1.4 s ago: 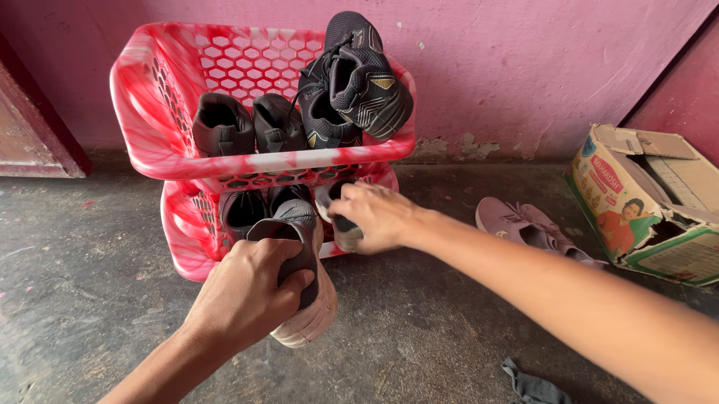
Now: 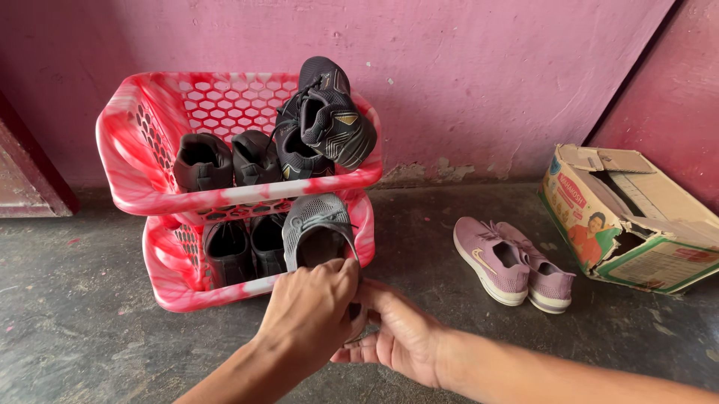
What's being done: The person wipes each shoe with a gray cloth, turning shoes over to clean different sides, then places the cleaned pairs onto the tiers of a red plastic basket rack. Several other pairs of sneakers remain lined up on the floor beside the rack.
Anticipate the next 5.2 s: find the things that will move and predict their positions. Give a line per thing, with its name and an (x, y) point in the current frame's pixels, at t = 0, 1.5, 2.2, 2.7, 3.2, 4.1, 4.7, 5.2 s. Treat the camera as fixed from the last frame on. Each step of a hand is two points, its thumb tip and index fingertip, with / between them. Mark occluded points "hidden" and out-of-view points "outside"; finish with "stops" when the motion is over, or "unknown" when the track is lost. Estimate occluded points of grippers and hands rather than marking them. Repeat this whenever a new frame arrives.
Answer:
gray sneaker with white sole: (320, 247) (302, 232) (300, 225) stops
pink knit sneaker: (490, 260) (490, 260) (490, 260) (490, 260) (482, 244) (478, 255) (293, 285) (221, 259)
left hand: (354, 306)/(350, 271) (269, 275)/(275, 274) (263, 289)/(271, 283) (383, 339)/(391, 320) (431, 321)/(442, 292) (403, 341)/(416, 284) (283, 278)/(275, 281) (217, 268)/(223, 259)
right hand: (350, 285)/(333, 293) (316, 235)/(308, 244) (308, 232)/(310, 235) (437, 288)/(426, 259) (500, 288)/(493, 251) (494, 271)/(471, 248) (338, 317)/(290, 315) (248, 272)/(219, 274)

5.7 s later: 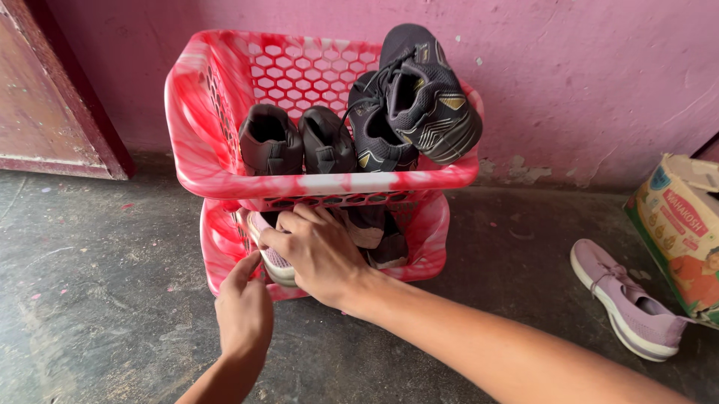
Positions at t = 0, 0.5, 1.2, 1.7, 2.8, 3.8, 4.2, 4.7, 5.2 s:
pink knit sneaker: (273, 244) (247, 222) hidden hidden (279, 236) (279, 236) (279, 236) (272, 233) (238, 209)
pink knit sneaker: (624, 301) (624, 301) (624, 301) (601, 282) (391, 290) (321, 229) (336, 221) (330, 226) (335, 235)
left hand: (266, 283)/(262, 253) (277, 328)/(277, 279) (505, 390)/(517, 363) (581, 386)/(590, 364) (377, 269)/(369, 271) (330, 285)/(319, 251) (324, 285)/(319, 238) (302, 319)/(299, 245) (311, 253)/(324, 203)
right hand: (282, 247)/(264, 237) (249, 234)/(249, 233) (567, 335)/(551, 298) (623, 339)/(628, 288) (428, 328)/(422, 315) (327, 227)/(320, 211) (346, 260)/(328, 232) (376, 284)/(347, 252) (364, 227)/(338, 187)

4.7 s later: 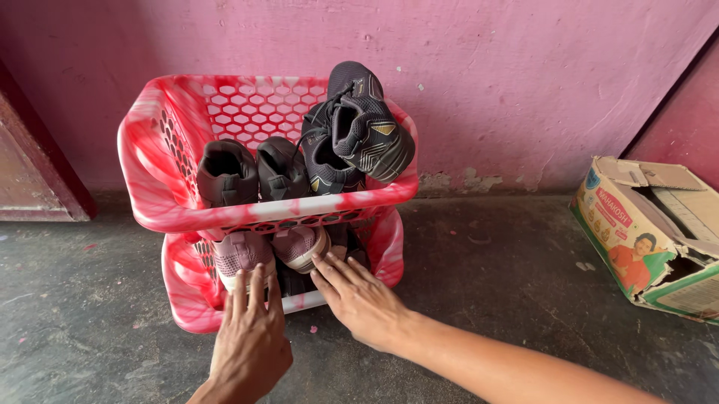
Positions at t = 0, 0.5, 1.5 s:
pink knit sneaker: (243, 258) (203, 240) (203, 240)
black sneaker with gold accents: (368, 123) (368, 123) (387, 133)
left hand: (277, 338)/(269, 268) (278, 274)/(286, 226) (257, 232)/(272, 209)
right hand: (347, 297)/(317, 269) (325, 245)/(296, 211) (363, 227)/(359, 208)

